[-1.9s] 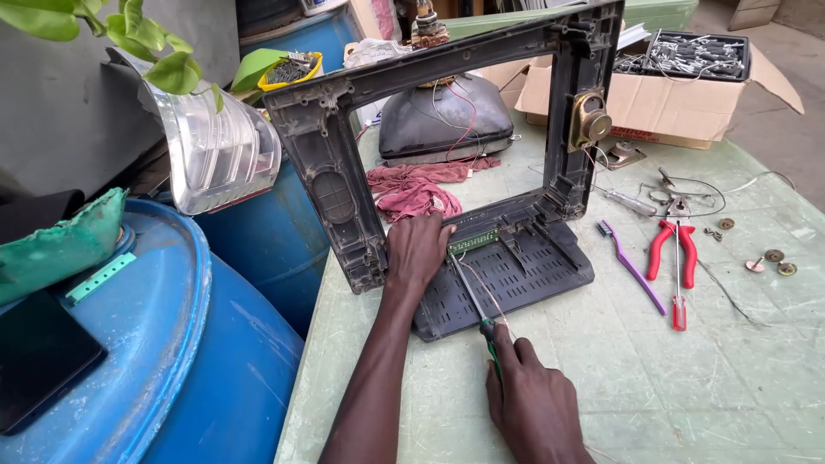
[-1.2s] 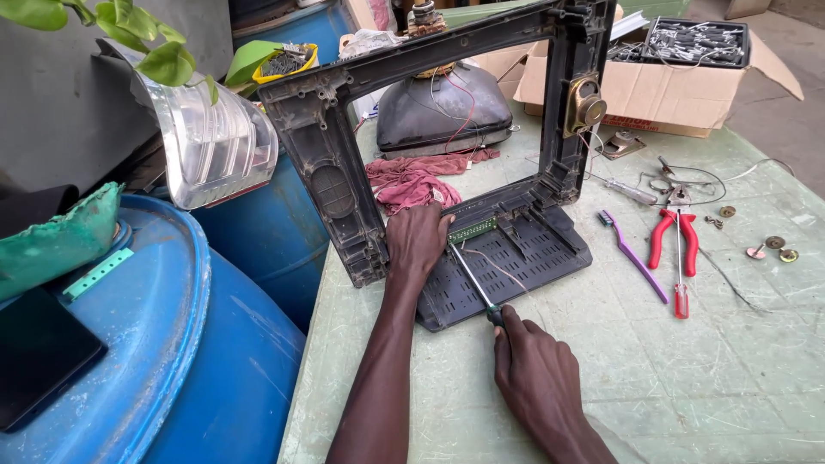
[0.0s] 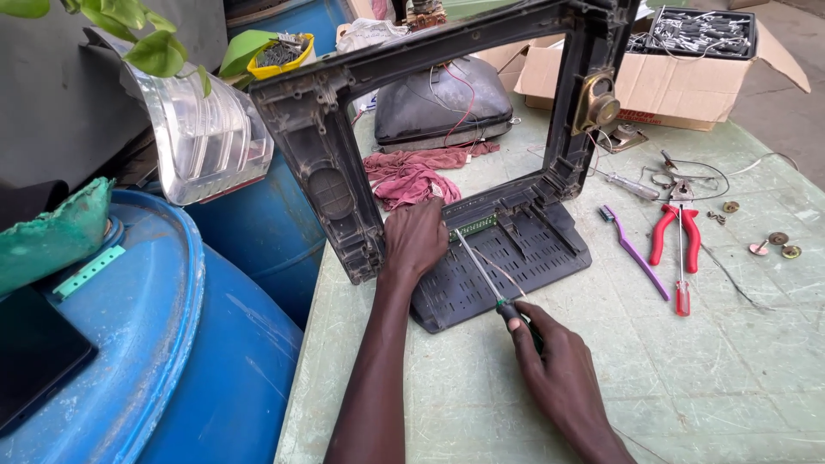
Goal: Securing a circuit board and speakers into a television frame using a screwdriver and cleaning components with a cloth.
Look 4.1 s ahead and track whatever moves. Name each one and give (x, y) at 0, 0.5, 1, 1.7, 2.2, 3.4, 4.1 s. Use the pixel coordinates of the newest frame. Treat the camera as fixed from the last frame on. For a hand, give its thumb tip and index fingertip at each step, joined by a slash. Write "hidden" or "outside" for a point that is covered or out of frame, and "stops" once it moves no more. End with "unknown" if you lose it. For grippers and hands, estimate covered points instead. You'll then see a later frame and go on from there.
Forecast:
green-handled screwdriver: (505, 309) (502, 311) (498, 313) (498, 305) (494, 308) stops
left hand: (429, 226)/(438, 219) (454, 250)/(445, 205) (454, 249)/(445, 210) (455, 249)/(446, 201) (452, 249)/(448, 201) (448, 245)/(457, 240) (446, 243)/(457, 236)
right hand: (514, 320)/(509, 310) (511, 323)/(503, 313) (500, 330)/(502, 311) (516, 309)/(482, 314) (512, 308)/(481, 326) (505, 308)/(497, 315) (519, 317)/(487, 348)

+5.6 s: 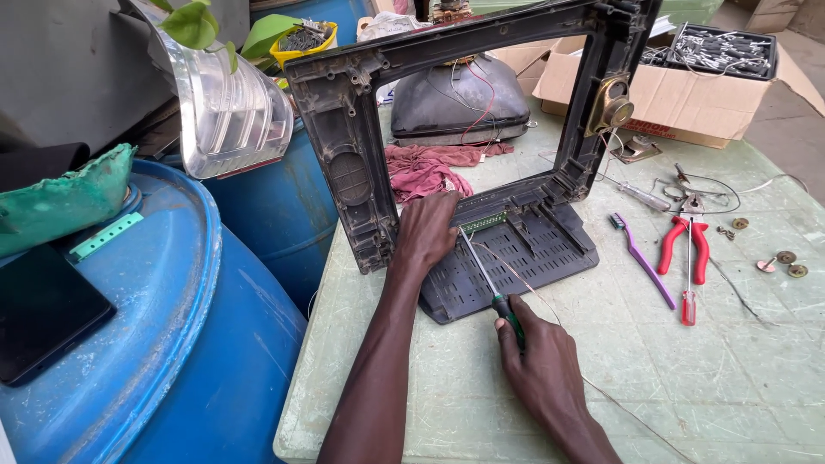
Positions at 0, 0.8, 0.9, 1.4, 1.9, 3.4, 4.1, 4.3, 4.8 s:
green-handled screwdriver: (500, 304) (504, 306) (513, 319) (580, 296) (563, 293) (557, 291) (556, 289) (559, 290) (553, 294)
left hand: (445, 225)/(456, 199) (460, 230)/(458, 206) (453, 232)/(463, 196) (503, 228)/(494, 186) (500, 227)/(493, 192) (502, 226)/(492, 199) stops
right hand: (501, 320)/(501, 304) (506, 321)/(507, 302) (518, 342)/(517, 319) (588, 318)/(585, 301) (571, 313)/(569, 298) (569, 285)/(554, 294) (554, 301)/(579, 281) (559, 300)/(572, 299) (550, 304)/(557, 299)

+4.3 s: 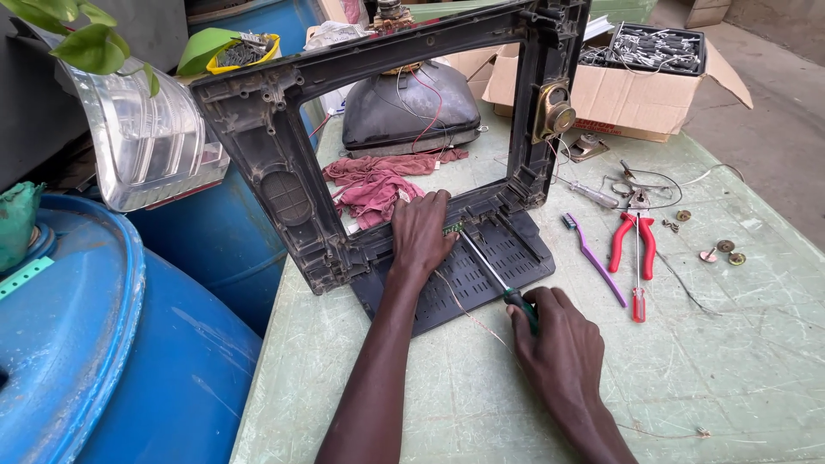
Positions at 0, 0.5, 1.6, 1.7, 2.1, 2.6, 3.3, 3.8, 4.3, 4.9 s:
green-handled screwdriver: (512, 298) (507, 303) (499, 287) (500, 286) (495, 283) (496, 286) (514, 302) (522, 295) (526, 302) (523, 307)
right hand: (512, 308)/(525, 306) (505, 314)/(512, 307) (504, 314)/(504, 282) (505, 315)/(504, 282) (501, 309)/(500, 280) (504, 308)/(497, 283) (518, 316)/(512, 286) (524, 310)/(519, 282) (530, 316)/(523, 289) (524, 319)/(518, 292)

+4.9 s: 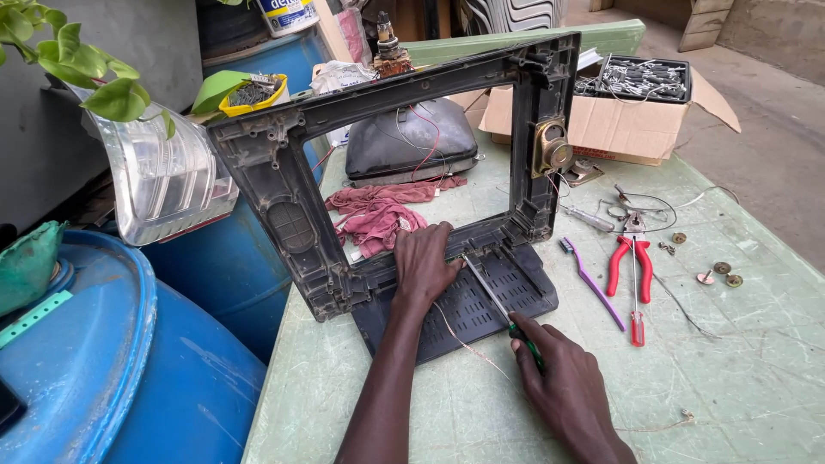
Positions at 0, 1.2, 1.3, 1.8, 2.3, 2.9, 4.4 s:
green-handled screwdriver: (516, 330) (511, 329) (513, 333) (517, 328) (513, 329) (518, 332) (564, 325)
left hand: (464, 262)/(447, 238) (464, 262)/(449, 239) (464, 263)/(447, 240) (466, 261)/(449, 240) (467, 262)/(448, 245) (465, 264)/(451, 241) (315, 321)/(321, 315)
right hand: (517, 342)/(511, 314) (509, 332)/(512, 332) (510, 349)/(524, 334) (517, 330)/(515, 347) (530, 317)/(516, 325) (534, 337)/(501, 325) (577, 351)/(542, 306)

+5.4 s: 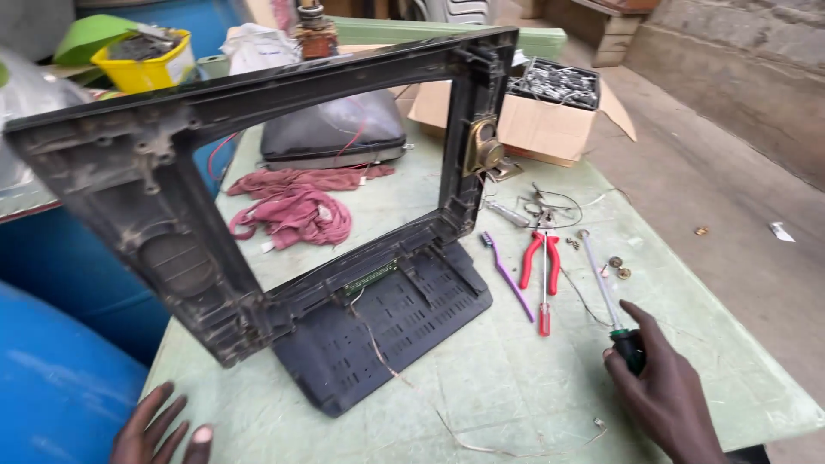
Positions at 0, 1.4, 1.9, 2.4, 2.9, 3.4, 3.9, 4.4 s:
green-handled screwdriver: (620, 336) (503, 340) stops
small oval speaker: (505, 170) (508, 169) (534, 180) (574, 198) (356, 394) (311, 401) (313, 405) (315, 410)
pink cloth: (294, 215) (294, 215) (294, 215) (294, 215) (294, 215) (293, 219) (344, 394) (395, 430)
right hand: (611, 355)/(618, 304) (530, 178)/(524, 164) (516, 177)/(508, 168) (583, 201)/(584, 189) (366, 296)/(380, 327) (300, 213)/(306, 214) (299, 398)/(286, 370) (361, 450)/(364, 452)

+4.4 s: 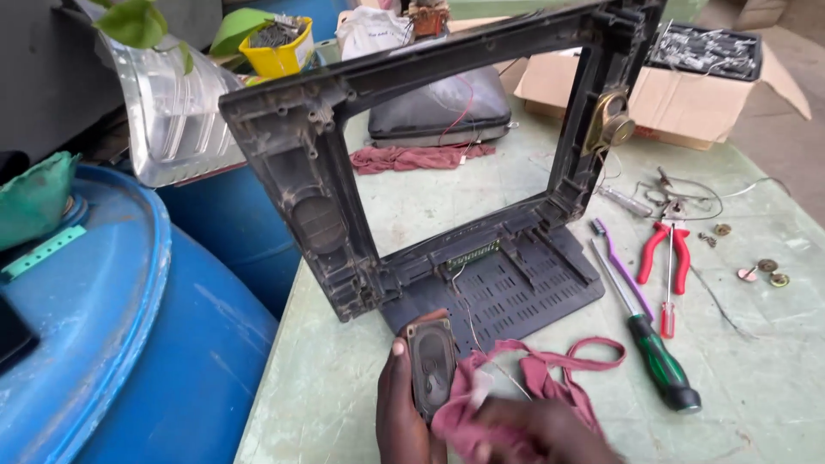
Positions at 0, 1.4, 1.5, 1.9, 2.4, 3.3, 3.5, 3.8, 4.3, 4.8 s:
small oval speaker: (432, 367) (440, 209) (445, 209) (438, 203) (446, 231) (450, 212) (451, 223) (454, 226) (460, 232) (466, 238)
pink cloth: (509, 400) (517, 290) (495, 268) (489, 285) (483, 268) (479, 295) (506, 296) (507, 290) (518, 296) (538, 294)
left hand: (396, 341)/(443, 319) (406, 185)/(452, 173) (422, 183)/(457, 177) (406, 181)/(452, 185) (439, 196)/(459, 224) (428, 197)/(466, 184) (427, 192)/(465, 182) (448, 198)/(478, 197) (460, 209)/(489, 224) (474, 217)/(487, 206)
right hand: (478, 410)/(479, 414) (504, 213)/(491, 195) (468, 201)/(469, 176) (489, 229)/(472, 195) (461, 223)/(453, 180) (467, 275)/(441, 238) (506, 237)/(490, 196) (495, 233)/(466, 206) (504, 262)/(471, 224) (541, 219)/(524, 188)

